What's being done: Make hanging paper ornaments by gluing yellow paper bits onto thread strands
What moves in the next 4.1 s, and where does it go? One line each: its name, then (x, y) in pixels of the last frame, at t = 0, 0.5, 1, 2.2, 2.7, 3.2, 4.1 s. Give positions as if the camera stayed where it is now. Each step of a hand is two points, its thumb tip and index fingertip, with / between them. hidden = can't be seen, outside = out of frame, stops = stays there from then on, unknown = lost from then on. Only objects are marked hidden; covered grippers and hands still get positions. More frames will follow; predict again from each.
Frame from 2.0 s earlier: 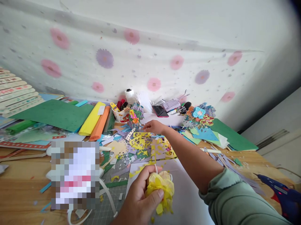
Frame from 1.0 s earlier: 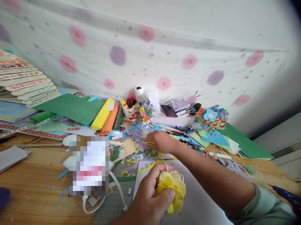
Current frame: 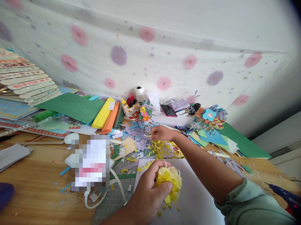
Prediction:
yellow paper flower ornament: (169, 184) (171, 188) outside (174, 224) (187, 195) (169, 176) (143, 108)
bunch of yellow paper scraps: (163, 149) (152, 145) (169, 147) stops
left hand: (171, 186)/(171, 170) (174, 191)/(174, 175) (181, 205)/(181, 194) (176, 184)/(177, 181) (180, 188)/(178, 167) (177, 155)/(174, 158) (152, 90)/(149, 90)
right hand: (150, 140)/(155, 139) (151, 160)/(158, 161) (178, 160)/(184, 165) (175, 196)/(163, 167) (188, 177)/(186, 169) (189, 163)/(188, 157) (179, 158)/(176, 159)

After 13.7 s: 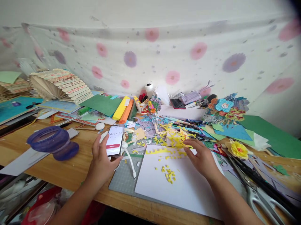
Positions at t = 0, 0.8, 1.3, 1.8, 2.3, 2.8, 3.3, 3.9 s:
smartphone with white cable: (114, 141) (109, 137) (107, 134) stops
white paper sheet: (177, 178) (177, 178) (177, 178) (179, 178) (180, 190) (184, 204) (177, 203) (172, 197)
notched yellow paper strip: (161, 151) (161, 151) (161, 151) (161, 151) (161, 151) (161, 151) (161, 151) (159, 165)
right hand: (185, 147)/(183, 144) (184, 149)/(181, 145) (183, 149)/(180, 146) (180, 155)/(178, 149) (180, 157)/(179, 151) (187, 162)/(185, 167) (181, 161)/(177, 163) (179, 160)/(176, 162)

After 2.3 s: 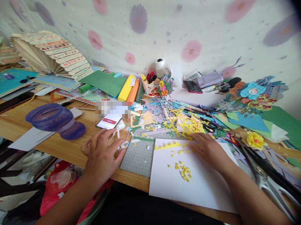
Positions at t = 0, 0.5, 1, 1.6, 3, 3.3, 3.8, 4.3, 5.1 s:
white paper sheet: (189, 173) (193, 185) (185, 183) (181, 179) (185, 174) stops
notched yellow paper strip: (171, 146) (171, 146) (171, 146) (175, 151) hidden hidden hidden hidden hidden
left hand: (122, 147)/(124, 142) (146, 160)/(152, 156) (151, 161)/(155, 155) (155, 150)/(154, 152) (159, 129)/(158, 133) (159, 127)/(157, 130) (157, 128)/(156, 131) (158, 128)/(156, 131) (161, 128)/(158, 131)
right hand: (191, 143)/(188, 137) (199, 149)/(196, 153) (192, 147)/(187, 148) (189, 146)/(186, 147) (191, 126)/(185, 117) (203, 115)/(197, 109) (200, 119)/(198, 114) (201, 126)/(194, 118) (220, 143)/(215, 125)

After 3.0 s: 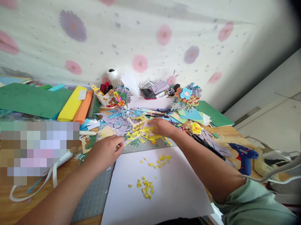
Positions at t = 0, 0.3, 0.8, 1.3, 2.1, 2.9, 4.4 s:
left hand: (120, 145)/(120, 150) (120, 143)/(119, 147) (119, 145)/(118, 148) (119, 144)/(118, 149) (122, 144)/(119, 148) (119, 143)/(118, 147) (116, 137)/(116, 141)
right hand: (153, 131)/(147, 124) (160, 119)/(155, 114) (159, 123)/(157, 119) (160, 130)/(154, 124) (176, 140)/(169, 126) (165, 104)/(167, 104) (153, 107)/(153, 110)

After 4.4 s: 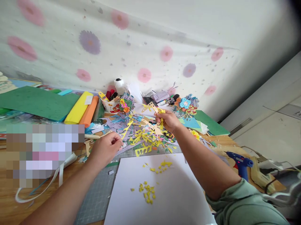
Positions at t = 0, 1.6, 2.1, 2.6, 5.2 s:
bunch of yellow paper scraps: (148, 134) (136, 144) (141, 138) (135, 129) hidden
right hand: (157, 114)/(157, 116) (140, 153)/(132, 142) (145, 140)/(141, 138) (127, 136)/(132, 132) (159, 141)/(158, 142)

